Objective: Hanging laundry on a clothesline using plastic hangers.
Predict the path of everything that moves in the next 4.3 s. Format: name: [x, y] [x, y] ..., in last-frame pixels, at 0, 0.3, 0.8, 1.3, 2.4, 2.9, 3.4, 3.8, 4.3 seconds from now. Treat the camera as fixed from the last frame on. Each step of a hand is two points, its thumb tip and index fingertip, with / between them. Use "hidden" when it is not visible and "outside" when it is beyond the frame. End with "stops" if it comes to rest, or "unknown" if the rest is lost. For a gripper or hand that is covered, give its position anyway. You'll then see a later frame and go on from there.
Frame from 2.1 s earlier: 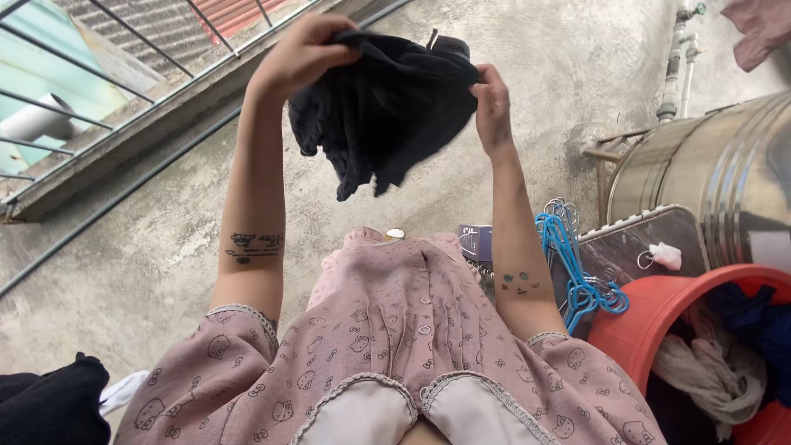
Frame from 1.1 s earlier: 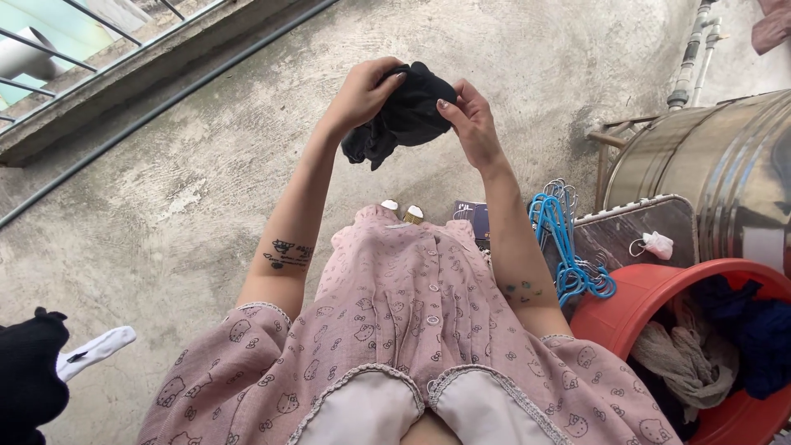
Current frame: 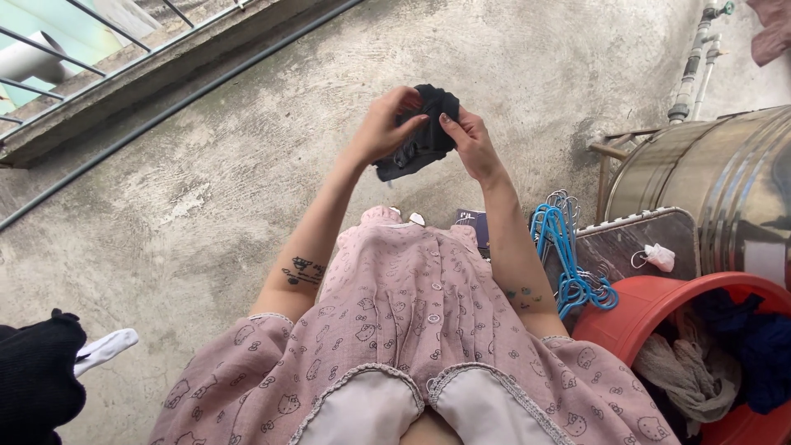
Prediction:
black T-shirt: [418, 133] [426, 127] [408, 141] [384, 130] [435, 127] [434, 121] [429, 124] [404, 130] [468, 104]
left hand: [427, 117]/[422, 99] [436, 93]/[423, 94] [416, 104]/[403, 101] [369, 73]/[354, 72] [355, 95]/[357, 93] [353, 83]/[361, 71] [346, 177]/[347, 171] [356, 102]/[343, 95] [392, 61]/[401, 45]
right hand: [440, 114]/[428, 107] [462, 115]/[439, 98] [464, 146]/[455, 119] [439, 140]/[451, 142] [525, 118]/[514, 109] [529, 112]/[519, 109] [488, 180]/[481, 177] [496, 117]/[487, 107] [562, 78]/[560, 86]

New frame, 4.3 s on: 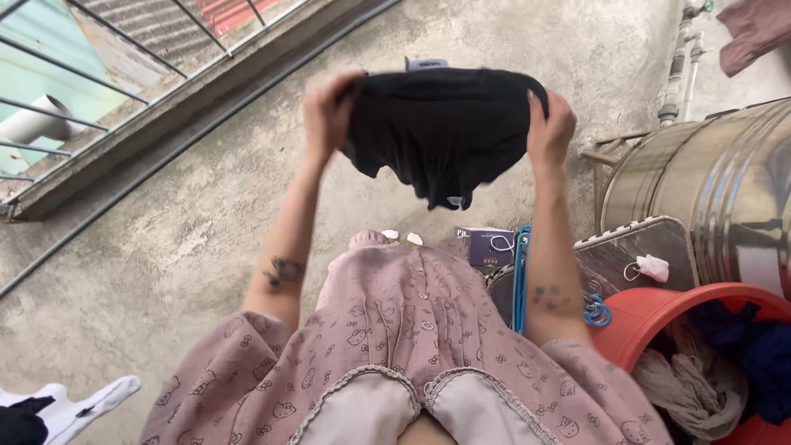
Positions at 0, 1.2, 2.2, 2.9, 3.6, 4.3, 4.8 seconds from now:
black T-shirt: [439, 130] [497, 175] [478, 171] [466, 140] [425, 145] [406, 100] [388, 122]
blue plastic hanger: hidden [563, 306] [566, 303] [640, 146] [603, 67] [478, 65] [437, 82]
left hand: [360, 96]/[365, 81] [516, 165]/[506, 167] [503, 137]/[488, 136] [476, 101]/[461, 99] [472, 76]/[469, 73] outside [301, 20]/[323, 35]
right hand: [529, 97]/[529, 104] [498, 195]/[504, 177] [574, 311]/[578, 309] [656, 203]/[603, 162] [615, 136]/[556, 96] [528, 88]/[500, 70] [502, 85]/[476, 75]

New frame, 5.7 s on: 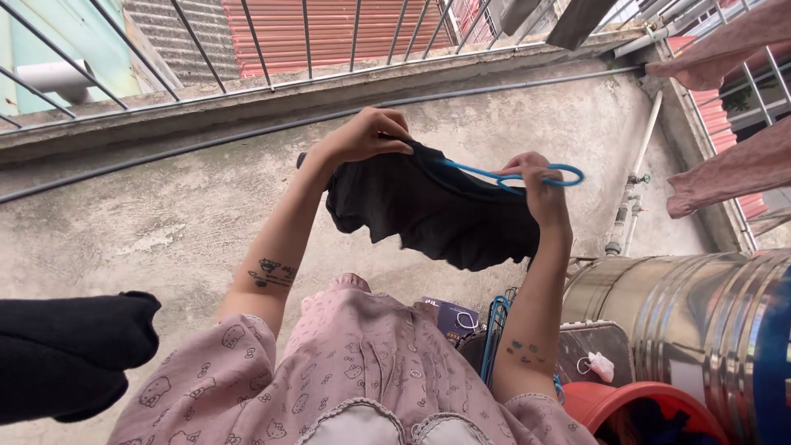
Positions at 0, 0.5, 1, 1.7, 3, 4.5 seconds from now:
black T-shirt: [426, 210] [461, 211] [458, 197] [460, 198] [614, 134] outside
blue plastic hanger: [488, 177] [500, 171] [480, 158] [484, 167] [618, 122] outside
left hand: [410, 151]/[417, 146] [436, 162]/[429, 158] [408, 138]/[404, 138] [416, 159]/[412, 152] [558, 97]/[554, 93] outside
right hand: [521, 160]/[497, 171] [524, 153]/[498, 159] [542, 192]/[538, 199] [501, 157]/[493, 165] [634, 120]/[626, 135] outside

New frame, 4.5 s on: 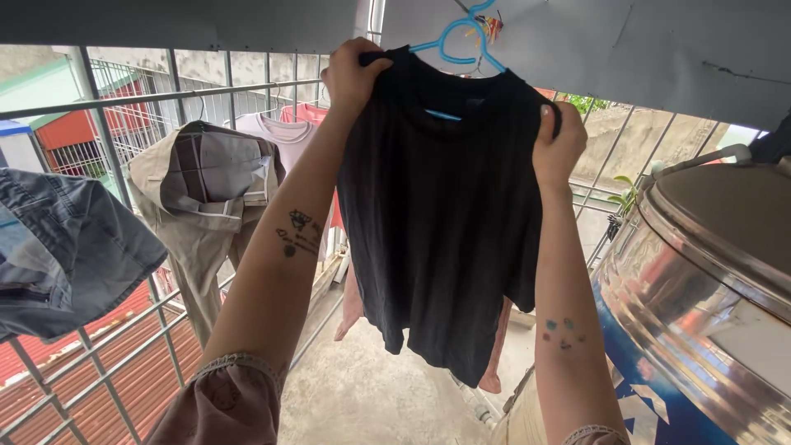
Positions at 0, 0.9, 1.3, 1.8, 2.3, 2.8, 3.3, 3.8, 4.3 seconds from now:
black T-shirt: [442, 216] [424, 294] [430, 334] [408, 390] [402, 415] outside stops
left hand: [389, 65]/[382, 56] [321, 310]/[309, 307] [343, 434]/[333, 429] outside outside outside outside outside outside
right hand: [550, 110]/[550, 111] [496, 336]/[506, 317] [465, 444]/[472, 428] outside outside outside outside outside outside

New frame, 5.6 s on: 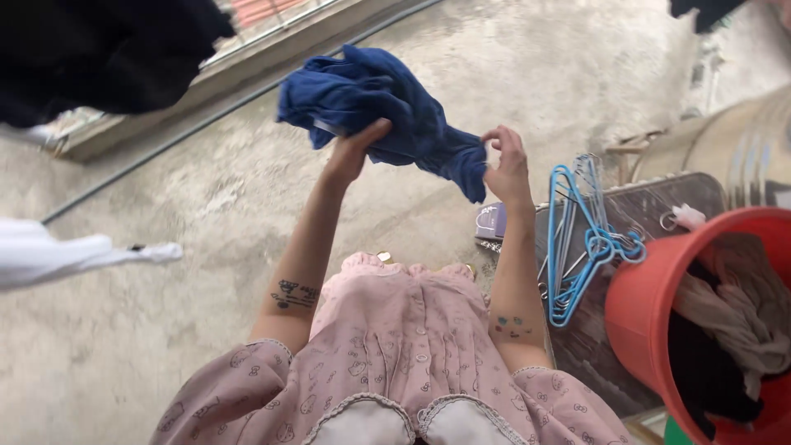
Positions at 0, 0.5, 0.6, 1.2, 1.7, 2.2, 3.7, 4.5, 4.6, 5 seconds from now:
dark blue shirt: [371, 109] [380, 140] [391, 148] [449, 178] [423, 177] [412, 179] [439, 160] [433, 182] [425, 180] [410, 160]
left hand: [388, 121]/[384, 98] [396, 138]/[382, 118] [382, 125]/[374, 123] [424, 171]/[417, 151] [427, 144]/[438, 132] [423, 130]/[434, 117] [447, 143]/[442, 135] [468, 129]/[474, 131] [454, 134]/[460, 135] [350, 121]/[343, 116]
right hand: [484, 161]/[484, 140] [460, 124]/[450, 113] [463, 110]/[451, 105] [448, 133]/[434, 121] [459, 144]/[470, 110] [441, 133]/[432, 138] [464, 128]/[460, 129] [444, 160]/[441, 153] [468, 161]/[465, 155] [484, 142]/[474, 141]

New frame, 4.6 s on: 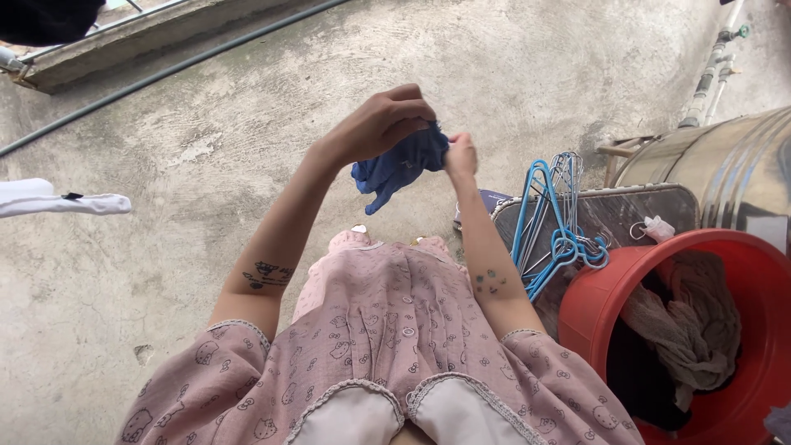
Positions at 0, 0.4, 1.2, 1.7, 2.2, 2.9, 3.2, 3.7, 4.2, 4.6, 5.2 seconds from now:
dark blue shirt: [398, 163] [385, 140] [382, 144] [343, 149] [381, 125] [436, 69] [461, 52] [503, 57] [482, 71] [467, 54] [514, 63]
left hand: [424, 121]/[431, 123] [323, 89]/[315, 83] [326, 86]/[326, 99] [366, 80]/[368, 92] [414, 58]/[413, 70] outside outside outside [438, 45]/[437, 39] [491, 17]/outside [525, 38]/[527, 31]
right hand: [450, 146]/[448, 140] [467, 130]/[457, 127] [468, 144]/[457, 139] [404, 184]/[402, 162] [401, 126]/[406, 115] [509, 80]/[510, 69] [530, 105]/[525, 97] [562, 69]/[567, 58] [546, 114]/[532, 115] outside/[541, 6] [574, 193]/[595, 196]

